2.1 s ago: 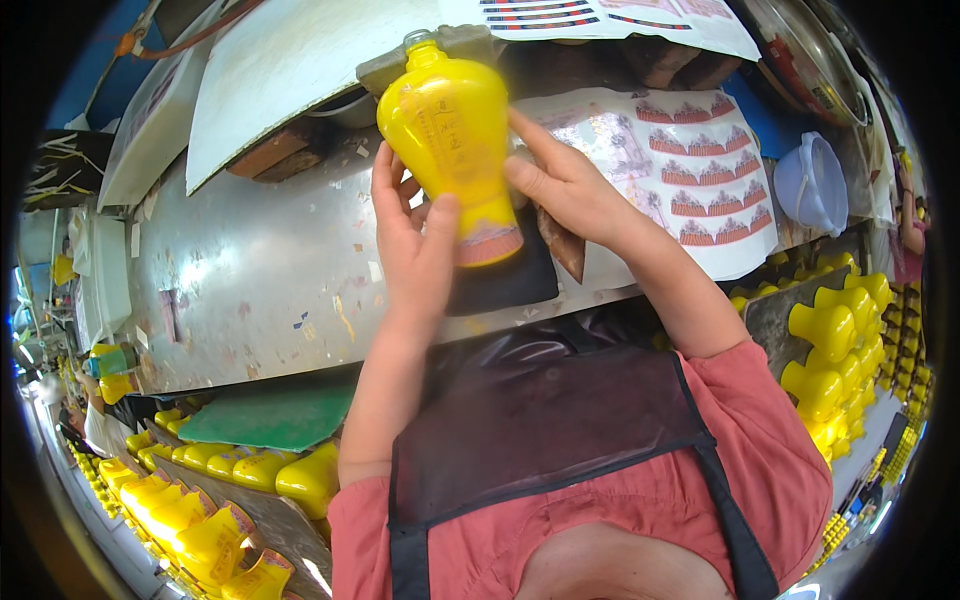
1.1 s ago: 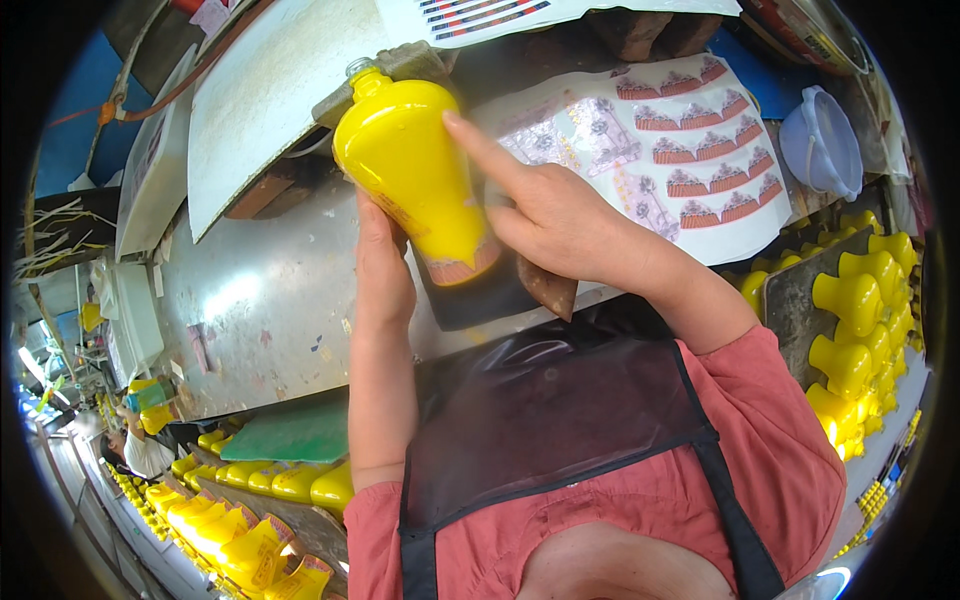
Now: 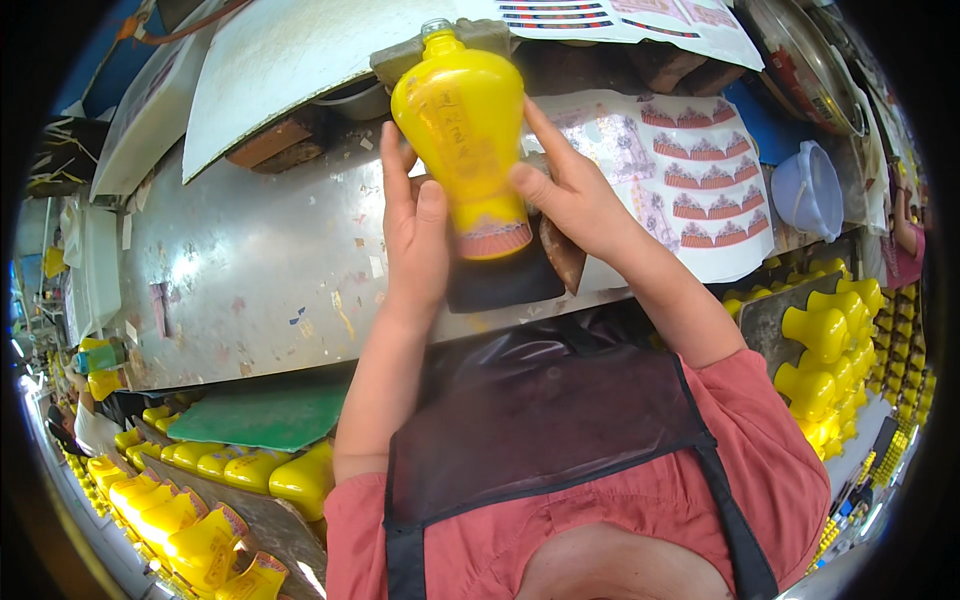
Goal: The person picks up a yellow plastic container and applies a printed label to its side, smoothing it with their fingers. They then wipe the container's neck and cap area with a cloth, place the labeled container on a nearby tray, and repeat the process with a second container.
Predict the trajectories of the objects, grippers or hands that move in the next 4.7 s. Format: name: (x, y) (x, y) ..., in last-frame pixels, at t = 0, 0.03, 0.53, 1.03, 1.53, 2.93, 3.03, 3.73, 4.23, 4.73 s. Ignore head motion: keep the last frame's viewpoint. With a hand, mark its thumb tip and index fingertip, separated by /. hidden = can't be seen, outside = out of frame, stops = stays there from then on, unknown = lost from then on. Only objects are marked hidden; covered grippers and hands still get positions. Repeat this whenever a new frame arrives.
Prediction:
flat brown scraper: (562, 255) (564, 255) (555, 259) (564, 249) (554, 250) (564, 190) (554, 193) (531, 170) (538, 177) (535, 186)
left hand: (440, 183)/(392, 132) (443, 179)/(394, 131) (463, 173)/(400, 125) (432, 173)/(407, 126) (448, 181)/(401, 129) (484, 166)/(382, 113) (482, 159)/(378, 105) (449, 106)/(395, 61) (428, 89)/(412, 63) (418, 88)/(414, 62)
right hand: (498, 183)/(526, 94) (497, 182)/(526, 95) (491, 190)/(523, 94) (500, 176)/(524, 90) (499, 175)/(525, 97) (502, 128)/(514, 60) (495, 132)/(495, 55) (472, 111)/(450, 71) (477, 123)/(450, 74) (477, 142)/(448, 86)

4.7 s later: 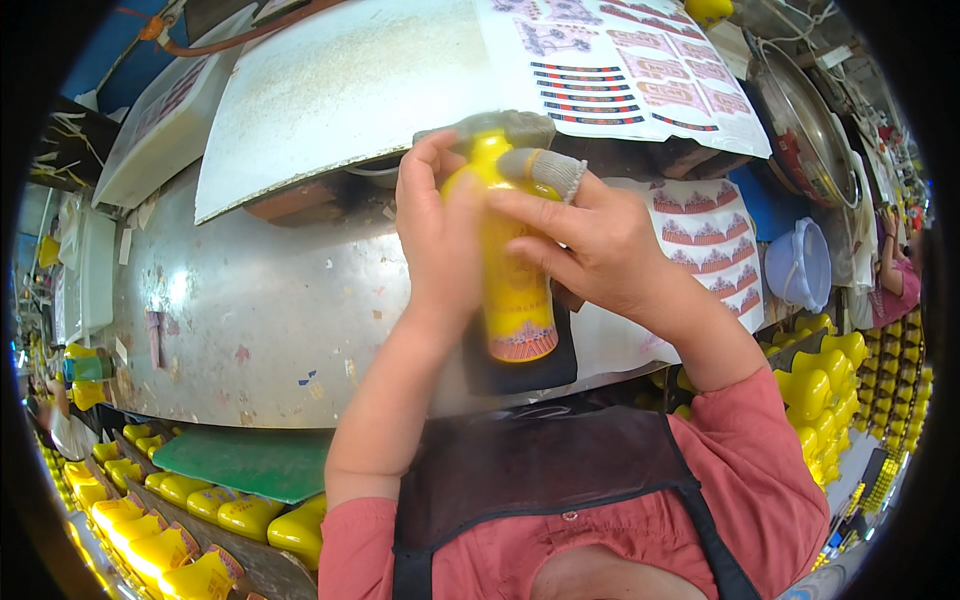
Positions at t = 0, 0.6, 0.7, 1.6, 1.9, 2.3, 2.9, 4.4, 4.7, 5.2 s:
flat brown scraper: (569, 295) (576, 289) (576, 289) (512, 197) (515, 289) (498, 231) (474, 151) (561, 261) (551, 275) (568, 205)
left hand: (459, 177)/(455, 145) (470, 192)/(455, 154) (463, 188)/(451, 152) (420, 170)/(450, 146) (418, 161)/(472, 141) (424, 181)/(452, 145) (513, 195)/(438, 136) (452, 175)/(466, 154) (423, 178)/(452, 155) (463, 193)/(456, 161)
right hand: (516, 244)/(498, 188) (519, 244)/(507, 173) (519, 243)/(509, 174) (546, 230)/(520, 216) (539, 348)/(519, 339) (530, 280)/(483, 269) (488, 139)/(484, 118) (565, 293)/(562, 279) (561, 290)/(562, 276) (558, 208)/(566, 171)

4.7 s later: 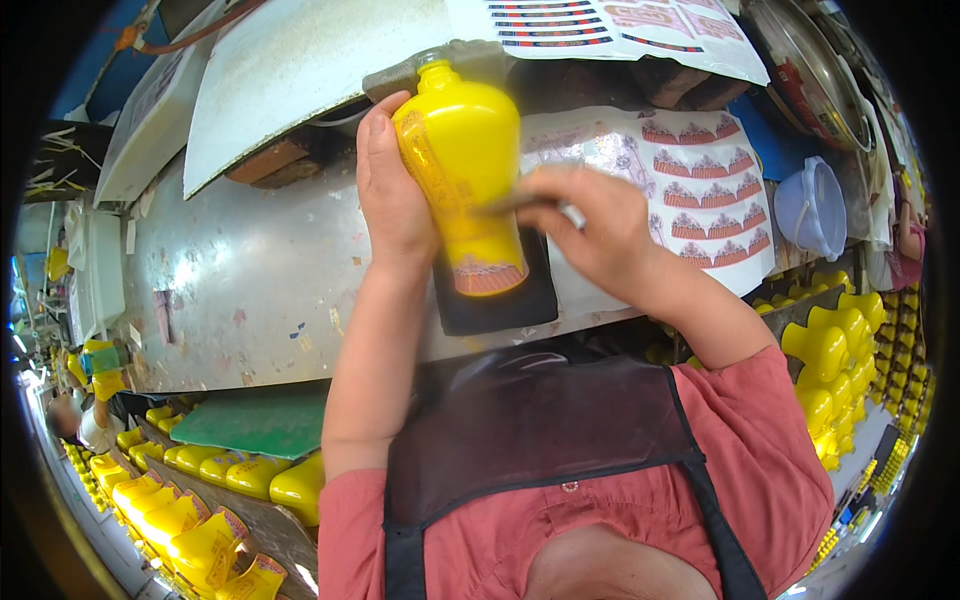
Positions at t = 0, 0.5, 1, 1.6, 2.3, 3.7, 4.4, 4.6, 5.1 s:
yellow vase-shaped bottle: (465, 174) (470, 173) (478, 172) (476, 173) (462, 153) (466, 171) (469, 172) (466, 176) (463, 221)
flat brown scraper: (514, 202) (513, 122) (457, 65) (474, 50) (480, 180) (676, 128) (534, 149) (533, 159) (561, 249)
thin dark decal strip with red marks: (663, 45) (663, 45) (663, 45) (663, 45) (663, 45) (675, 59) (448, 84) (447, 88) (453, 156)
left hand: (376, 119)/(409, 95) (412, 127)/(412, 100) (438, 146)/(406, 108) (425, 108)/(416, 87) (380, 107)/(422, 85) (384, 130)/(396, 96) (422, 90)/(418, 105) (423, 93)/(421, 105) (409, 164)/(404, 162)
right hand: (529, 219)/(523, 201) (504, 127)/(504, 87) (454, 62)/(444, 40) (468, 49)/(456, 28) (470, 276)/(464, 263) (668, 58)/(657, 66) (486, 76)/(493, 86) (487, 83)/(493, 90) (503, 139)/(511, 138)

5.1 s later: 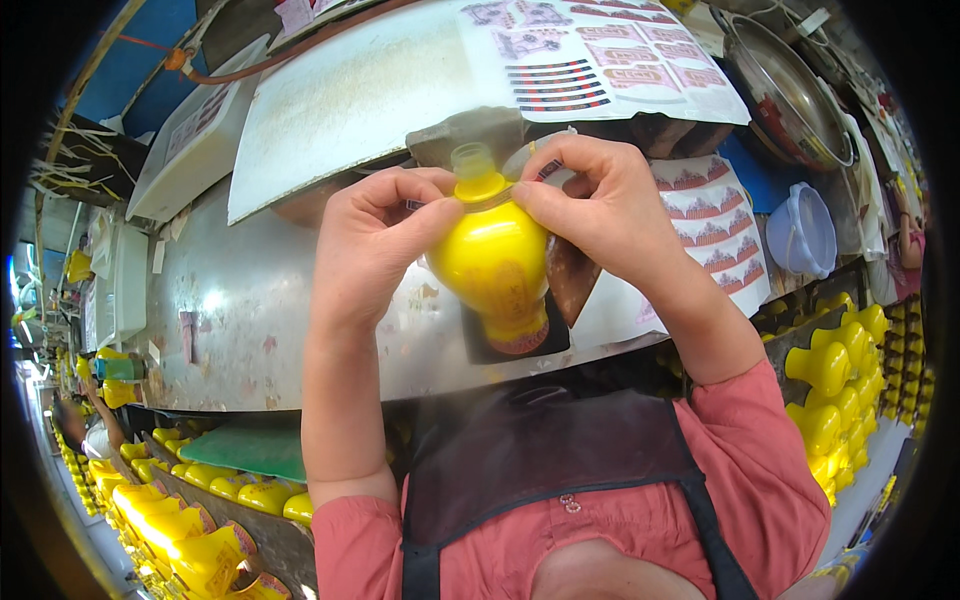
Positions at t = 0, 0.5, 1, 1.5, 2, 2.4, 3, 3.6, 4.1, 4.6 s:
yellow vase-shaped bottle: (492, 255) (496, 272) (503, 275) (504, 278) (504, 282) (506, 280) (507, 280) (503, 281) (508, 305) (510, 297)
flat brown scraper: (570, 277) (584, 292) (595, 284) (606, 286) (610, 293) (608, 289) (604, 287) (598, 313) (592, 328) (602, 312)
thin dark decal strip with red marks: (486, 202) (491, 230) (501, 239) (495, 244) (491, 258) (492, 253) (491, 250) (515, 250) (526, 277) (520, 290)
left hand: (450, 208)/(446, 206) (457, 224)/(455, 221) (464, 234)/(457, 231) (465, 236)/(458, 231) (462, 221)/(463, 216) (440, 228)/(445, 210) (473, 248)/(496, 189) (486, 213)/(471, 183) (501, 258)/(475, 229) (488, 265)/(465, 241)
right hand: (524, 189)/(530, 190) (528, 203)/(534, 202) (538, 190)/(528, 167) (524, 231)/(506, 195) (531, 237)/(517, 205) (534, 236)/(522, 204) (530, 226)/(539, 208) (540, 221)/(547, 218) (530, 241)/(533, 225) (548, 225)/(540, 207)

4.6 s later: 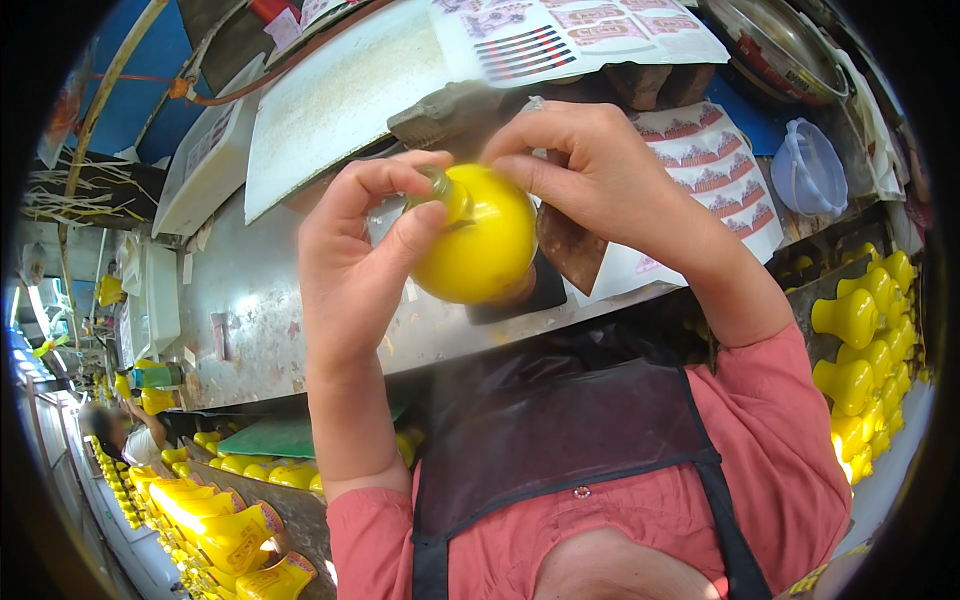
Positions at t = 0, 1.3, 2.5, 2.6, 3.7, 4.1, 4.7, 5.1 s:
yellow vase-shaped bottle: (474, 240) (463, 221) (459, 212) (458, 212) (457, 211) (458, 212) (462, 220) (471, 239)
flat brown scraper: (571, 249) (549, 229) (532, 224) (532, 224) (531, 222) (538, 218) (561, 249) (565, 285)
thin dark decal strip with red marks: (462, 222) (437, 184) (435, 168) (434, 169) (441, 171) (445, 179) (451, 192) (462, 187)
left hand: (445, 211)/(423, 193) (448, 185)/(419, 147) (434, 179)/(417, 130) (434, 179)/(417, 130) (431, 178)/(421, 132) (421, 164)/(424, 135) (429, 178)/(427, 154) (448, 199)/(434, 176)
right hand: (501, 170)/(497, 157) (469, 154)/(457, 149) (458, 151)/(471, 136) (458, 152)/(471, 137) (458, 149)/(473, 139) (453, 159)/(473, 131) (504, 158)/(483, 142) (512, 181)/(492, 167)

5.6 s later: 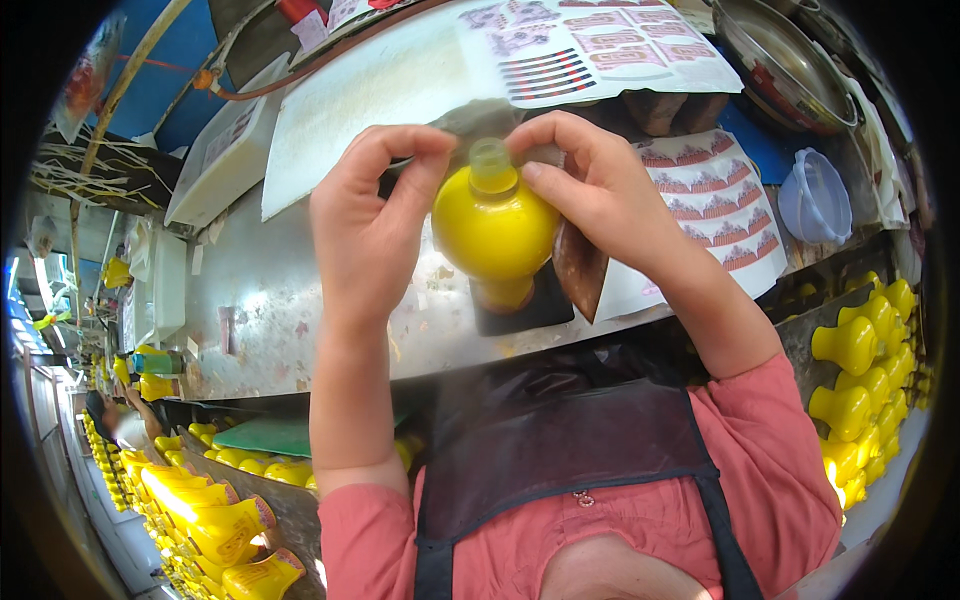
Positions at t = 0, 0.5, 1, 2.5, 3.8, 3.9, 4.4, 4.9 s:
yellow vase-shaped bottle: (495, 228) (483, 212) (482, 201) (480, 209) (485, 221) stops
flat brown scraper: (579, 270) (567, 232) (571, 211) (564, 197) (575, 228) (587, 220) (576, 242) (577, 244)
thin dark decal strip with red marks: (495, 196) (479, 168) (467, 149) (467, 167) (477, 182) (484, 191) (480, 200) (479, 188)
left hand: (439, 160)/(439, 149) (459, 149)/(462, 125) (440, 132)/(450, 114) (447, 170)/(454, 131) (467, 151)/(475, 139) (469, 164)/(469, 153) (475, 175)/(475, 157) (441, 157)/(466, 125)
right hand: (530, 169)/(514, 149) (506, 155)/(497, 144) (509, 137)/(493, 134) (479, 160)/(485, 147) (497, 179)/(501, 162) (498, 181)/(494, 168) (492, 198)/(496, 173) (494, 189)/(513, 157)

